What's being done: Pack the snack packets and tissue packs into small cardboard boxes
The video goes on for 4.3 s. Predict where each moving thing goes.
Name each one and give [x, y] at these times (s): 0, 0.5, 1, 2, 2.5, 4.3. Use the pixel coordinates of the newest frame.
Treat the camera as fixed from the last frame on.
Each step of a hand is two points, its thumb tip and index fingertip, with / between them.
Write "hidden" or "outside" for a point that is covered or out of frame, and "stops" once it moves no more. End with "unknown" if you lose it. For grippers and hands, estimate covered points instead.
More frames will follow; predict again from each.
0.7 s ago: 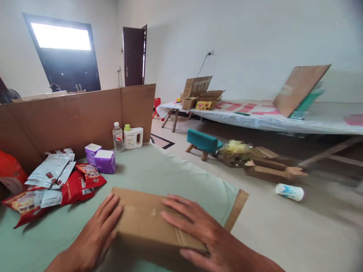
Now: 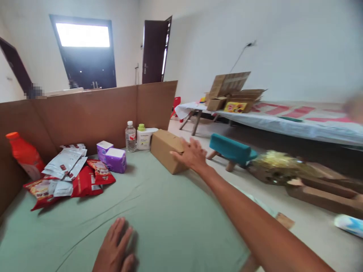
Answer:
small cardboard box: [169, 150] [167, 158] stops
small cardboard box: hidden hidden hidden outside outside [51, 268]
left hand: [128, 257]/[132, 232] outside/[52, 237] outside outside outside outside
right hand: [174, 150]/[181, 140] outside outside outside outside [116, 164]/[122, 159]

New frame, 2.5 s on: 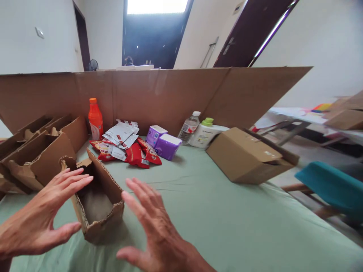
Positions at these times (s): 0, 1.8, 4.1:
small cardboard box: [96, 196] [126, 190] [129, 195]
purple tissue pack: [168, 147] [173, 147] [113, 188]
purple tissue pack: [156, 135] [156, 135] [184, 124]
left hand: [78, 220]/[91, 182] [83, 202]/[93, 201] [89, 209]/[101, 197]
right hand: [114, 257]/[120, 196] [171, 143]/[179, 141] [181, 128]/[180, 127]

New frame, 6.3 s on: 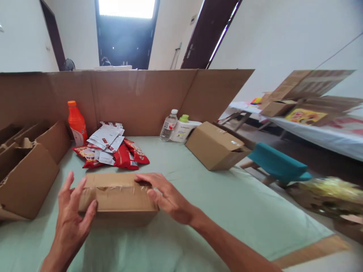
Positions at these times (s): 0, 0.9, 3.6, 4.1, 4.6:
small cardboard box: [118, 198] [180, 190] [275, 188] stops
small cardboard box: [26, 180] hidden [92, 213] [100, 208] [108, 203]
red snack packet: [136, 152] [136, 152] [136, 152] [136, 149] [137, 131]
left hand: [91, 198]/[88, 180] [150, 191]/[166, 179] unknown
right hand: [147, 190]/[133, 175] [201, 218]/[195, 190] [140, 214]/[130, 194] [135, 149]/[140, 149] [150, 147]/[145, 146]

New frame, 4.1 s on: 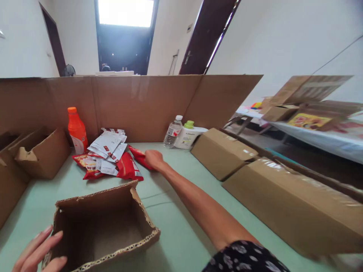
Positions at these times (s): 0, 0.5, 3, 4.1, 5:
small cardboard box: [100, 236] [108, 235] [110, 247] [109, 263] [119, 249]
red snack packet: [141, 158] [147, 146] [107, 252] [107, 252] [118, 248]
red snack packet: [128, 168] [128, 168] [168, 167] [117, 245] [130, 239]
right hand: [140, 158]/[144, 158] [165, 166]/[157, 162] [184, 179]/[175, 172] [159, 223]/[171, 245] [165, 221]/[169, 237]

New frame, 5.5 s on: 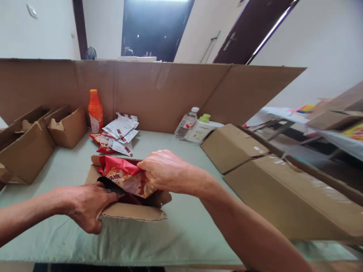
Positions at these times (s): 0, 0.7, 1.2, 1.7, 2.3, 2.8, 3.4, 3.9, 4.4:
small cardboard box: [128, 195] [125, 194] [119, 190] [113, 182] [117, 181] [116, 183] [176, 169] [254, 130] [187, 140]
red snack packet: [126, 198] [114, 194] [114, 194] [114, 194] hidden hidden hidden hidden hidden
red snack packet: [126, 176] [123, 175] [105, 179] [114, 173] [114, 173] hidden hidden hidden hidden
left hand: [99, 225]/[128, 204] [89, 210]/[98, 195] [86, 201]/[94, 196] [77, 202]/[75, 176] [90, 186]/[88, 169] [86, 195]/[94, 179] [138, 163]/[147, 156] [166, 179]/[177, 166] [41, 171]/[38, 156]
right hand: [150, 176]/[148, 181] [145, 183]/[146, 183] [116, 179]/[114, 182] [153, 176]/[146, 173] [142, 177]/[140, 152] [137, 206]/[131, 181] [184, 196]/[183, 174] [215, 143]/[222, 142] unknown

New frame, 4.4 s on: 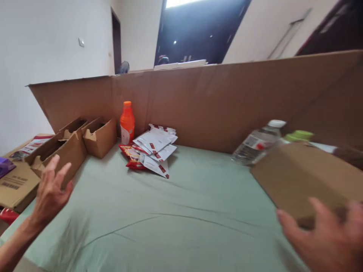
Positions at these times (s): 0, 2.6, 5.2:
small cardboard box: [61, 155] [133, 212] [147, 219]
white snack sachet: [154, 141] hidden [149, 233]
left hand: [74, 178]/[74, 164] [99, 218]/[107, 222] [113, 225]/[125, 231]

